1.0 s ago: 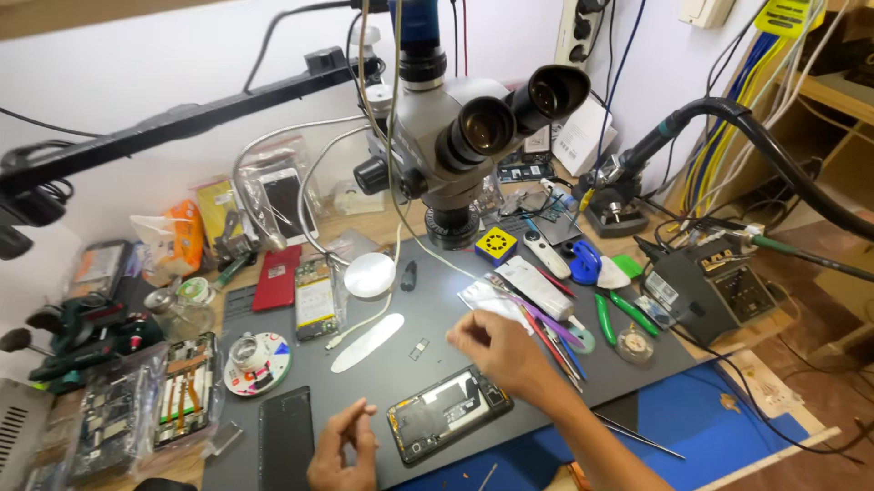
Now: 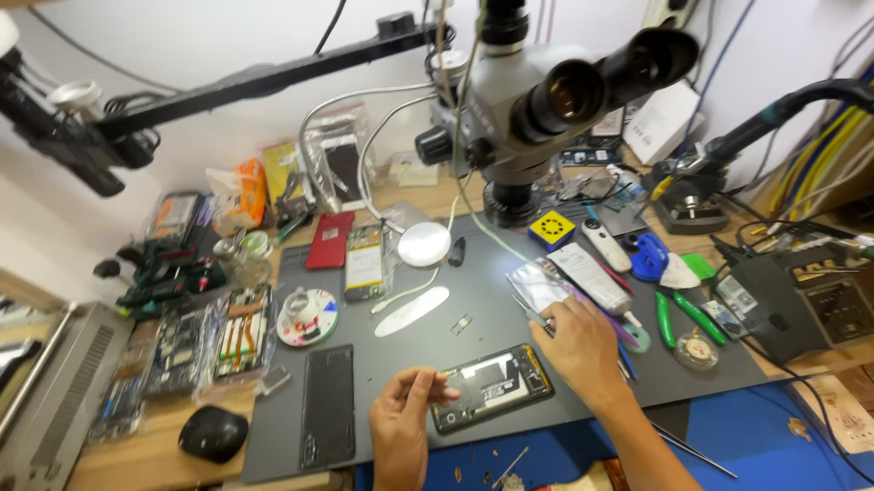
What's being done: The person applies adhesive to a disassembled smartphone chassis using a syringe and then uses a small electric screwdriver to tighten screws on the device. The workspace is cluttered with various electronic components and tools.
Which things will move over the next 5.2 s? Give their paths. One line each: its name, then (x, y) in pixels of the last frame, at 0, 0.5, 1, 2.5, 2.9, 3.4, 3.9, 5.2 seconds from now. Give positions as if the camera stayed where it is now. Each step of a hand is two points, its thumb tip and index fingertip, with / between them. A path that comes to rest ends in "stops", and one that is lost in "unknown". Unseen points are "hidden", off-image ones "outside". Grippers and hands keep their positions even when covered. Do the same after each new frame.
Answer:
small gray screwdriver: (535, 316) (481, 379) (478, 389) (449, 380) (452, 387) (442, 397) (447, 395) (459, 388)
left hand: (424, 373)/(440, 373) (440, 370)/(452, 373) (435, 374)/(447, 375) (410, 377)/(420, 364) stops
right hand: (534, 323)/(547, 320) (496, 385)/(491, 367) (492, 392)/(489, 382) (470, 382)/(473, 344) (471, 391)/(472, 354) (474, 403)/(463, 376) stops

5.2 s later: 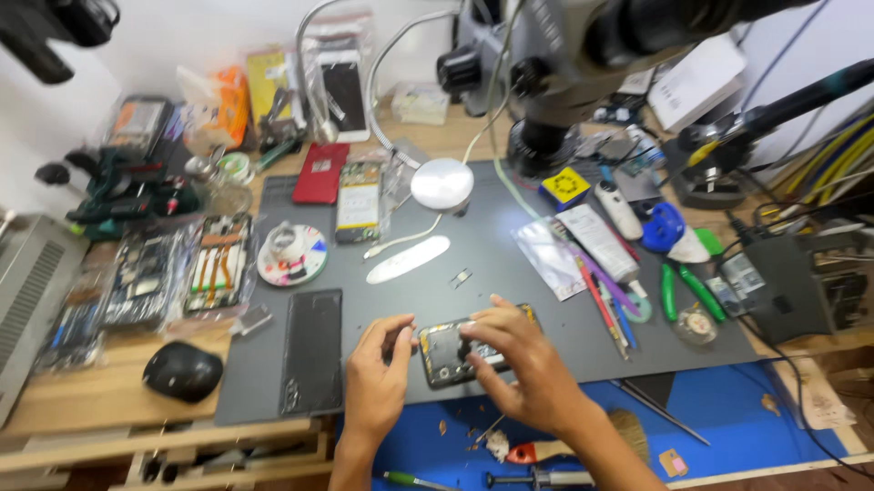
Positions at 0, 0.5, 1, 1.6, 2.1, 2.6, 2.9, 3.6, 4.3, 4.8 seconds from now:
black smartphone with back cover removed: (478, 346) (478, 346) (478, 346) (478, 346) (478, 346) (478, 346) (479, 348) (479, 351) (449, 322) (444, 307)
small gray screwdriver: (466, 348) (470, 350) (478, 339) (537, 252) stops
left hand: (404, 334)/(414, 322) (404, 336)/(412, 323) (404, 335)/(412, 323) (357, 290)/(380, 271) (362, 268)/(383, 254) (392, 304)/(399, 291) (389, 308)/(396, 295) (382, 357)/(384, 337) (484, 343)/(428, 293) (488, 332)/(413, 286)
right hand: (471, 360)/(461, 333) (467, 361)/(459, 334) (478, 347)/(476, 319) (467, 304)/(453, 280) (437, 266)/(422, 247) (504, 249)/(509, 256) (508, 382)/(498, 311) (503, 403)/(506, 343) (507, 353)/(488, 319) (493, 324)/(490, 317)

